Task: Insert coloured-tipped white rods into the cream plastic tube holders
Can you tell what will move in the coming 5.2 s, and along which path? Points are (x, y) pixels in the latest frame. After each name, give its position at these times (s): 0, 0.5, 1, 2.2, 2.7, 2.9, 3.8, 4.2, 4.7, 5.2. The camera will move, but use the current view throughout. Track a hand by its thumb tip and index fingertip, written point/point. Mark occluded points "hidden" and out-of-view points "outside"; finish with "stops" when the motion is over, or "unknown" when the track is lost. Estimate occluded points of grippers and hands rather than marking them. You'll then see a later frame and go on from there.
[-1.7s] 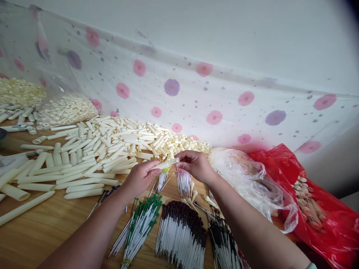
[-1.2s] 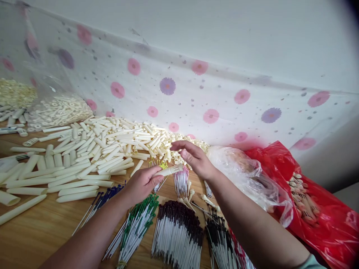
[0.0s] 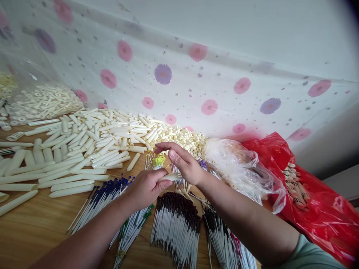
cream plastic tube holder: (171, 177) (172, 179) (165, 170) (166, 170) (167, 171) (167, 171) (128, 143) (132, 145) (153, 162) (154, 164)
bunch of yellow-tipped rods: (159, 162) (159, 162) (159, 162) (159, 162) (159, 162) (159, 162) (155, 173) stops
left hand: (171, 180)/(160, 187) (171, 181)/(161, 189) (167, 170)/(159, 181) (168, 171)/(161, 182) (169, 169)/(164, 182) (170, 171)/(164, 183) (137, 149)/(132, 156) (140, 152)/(138, 156) (152, 171)/(153, 170) (152, 172)/(153, 171)
right hand: (169, 152)/(157, 146) (169, 151)/(157, 151) (169, 151)/(162, 150) (171, 162)/(173, 164) (171, 160)/(173, 162) (173, 164)/(175, 166) (149, 161)/(147, 164) (151, 160)/(148, 163) (160, 161)/(158, 161) (160, 159)/(154, 162)

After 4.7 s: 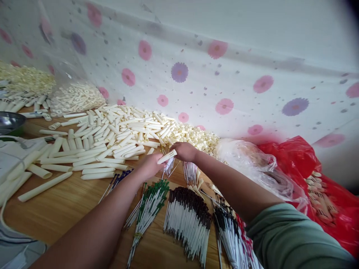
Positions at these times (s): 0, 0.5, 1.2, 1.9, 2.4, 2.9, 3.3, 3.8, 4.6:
cream plastic tube holder: (167, 157) (168, 158) (164, 155) (160, 157) (146, 139) (149, 140) (155, 142) (162, 151) (184, 167)
bunch of yellow-tipped rods: (168, 167) (169, 167) (168, 164) (163, 165) (171, 157) stops
left hand: (165, 165)/(166, 164) (165, 166)/(166, 165) (160, 164)/(161, 163) (155, 169)/(156, 166) (159, 145)/(156, 147) (158, 147)/(156, 146) (163, 149)/(160, 150) (167, 156)/(164, 157) (189, 179)/(185, 180)
right hand: (173, 156)/(171, 157) (172, 155)/(167, 157) (172, 155)/(170, 155) (169, 161)/(166, 160) (158, 150)/(157, 150) (164, 160)/(164, 159) (175, 166)/(174, 165) (175, 163)/(174, 163) (201, 179)/(197, 168)

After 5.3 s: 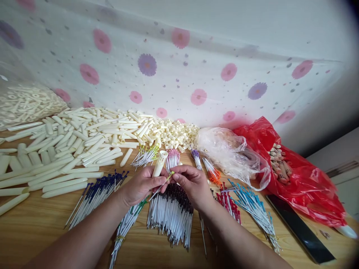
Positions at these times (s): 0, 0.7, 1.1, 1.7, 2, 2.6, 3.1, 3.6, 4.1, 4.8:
cream plastic tube holder: (160, 164) (162, 177) (163, 181) (168, 173) (170, 174) (168, 171) (146, 151) (149, 149) (158, 158) (157, 160)
yellow-tipped white rod: (164, 182) (197, 176) (181, 181) (176, 174) hidden hidden hidden hidden hidden hidden
pink-tipped white rod: hidden hidden hidden hidden hidden hidden hidden hidden (163, 169) (166, 162)
left hand: (167, 179)/(166, 181) (171, 181)/(166, 183) (172, 180)/(169, 184) (163, 174)/(167, 172) (167, 176)/(167, 172) (166, 172)/(165, 168) (146, 152)/(149, 155) (147, 152)/(148, 159) (167, 171)/(163, 168) (162, 174)/(169, 161)
right hand: (172, 176)/(171, 173) (219, 179)/(219, 177) (195, 188)/(193, 184) (182, 176)/(177, 176) (182, 173)/(180, 176) (180, 170)/(174, 173) (181, 157)/(178, 159) (172, 159)/(173, 161) (164, 169)/(161, 167) (173, 156)/(170, 152)

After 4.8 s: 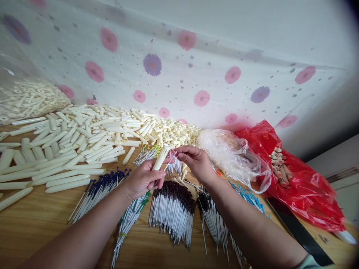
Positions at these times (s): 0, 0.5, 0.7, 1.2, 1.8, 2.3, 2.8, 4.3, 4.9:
cream plastic tube holder: (160, 159) (162, 166) (162, 168) (160, 172) (160, 180) (165, 177) (166, 175) (169, 171) (171, 165)
pink-tipped white rod: (170, 161) (168, 177) (168, 182) (185, 174) (173, 181) (180, 179) (182, 176) (178, 171) hidden
left hand: (166, 172)/(173, 160) (163, 185)/(176, 177) (166, 185)/(178, 178) (167, 177)/(168, 175) (168, 181)/(170, 179) (166, 182)/(172, 173) (163, 178)/(170, 169) (167, 173)/(172, 170) (166, 168)/(167, 167)
right hand: (177, 155)/(174, 152) (179, 169)/(176, 166) (182, 171)/(179, 172) (211, 183)/(202, 181) (189, 192)/(174, 192) (190, 184)/(183, 182) (196, 186)/(191, 181) (181, 170)/(178, 173) (181, 168)/(175, 168)

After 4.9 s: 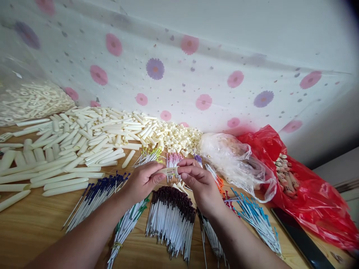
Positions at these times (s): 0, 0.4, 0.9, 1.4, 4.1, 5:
cream plastic tube holder: (170, 172) (159, 161) (157, 162) (159, 162) (199, 147) (151, 154)
bunch of purple-tipped rods: (198, 159) (198, 159) (201, 168) (201, 170) (202, 168) (197, 165)
bunch of orange-tipped rods: (215, 177) (215, 177) (215, 177) (215, 177) (215, 177) (229, 192)
left hand: (166, 175)/(167, 173) (162, 169)/(162, 167) (161, 167)/(160, 166) (163, 169)/(161, 167) (199, 148)/(196, 147) (166, 161)/(160, 162)
right hand: (180, 176)/(174, 176) (194, 164)/(191, 165) (199, 165)/(202, 162) (197, 164)/(200, 160) (300, 230)/(298, 230) (212, 172)/(212, 170)

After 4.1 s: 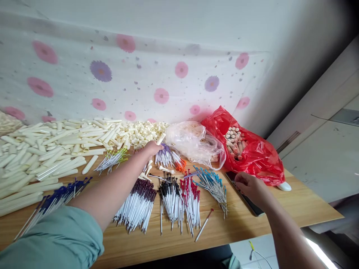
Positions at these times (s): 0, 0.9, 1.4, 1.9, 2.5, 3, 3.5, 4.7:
cream plastic tube holder: (160, 139) (96, 154) (90, 154) (94, 155) (96, 155) (96, 155) (97, 155) (101, 156)
bunch of orange-tipped rods: (179, 162) (182, 169) (182, 168) (182, 167) (181, 157) (181, 156) (182, 157) (176, 163)
clear plastic bag: (196, 143) (196, 143) (188, 137) (188, 142) (188, 142) (188, 142) (188, 142) (192, 137)
left hand: (160, 140)/(158, 140) (110, 157)/(111, 160) (106, 158)/(107, 160) (109, 159)/(110, 162) (109, 160)/(110, 161) (110, 160)/(111, 161) (111, 160)/(111, 162) (114, 160)/(114, 163)
right hand: (237, 183)/(236, 183) (174, 158)/(176, 156) (179, 154)/(173, 154) (186, 165)/(175, 160) (181, 173)/(177, 168) (182, 170)/(181, 171) (184, 171)/(180, 170) (189, 150)/(190, 147)

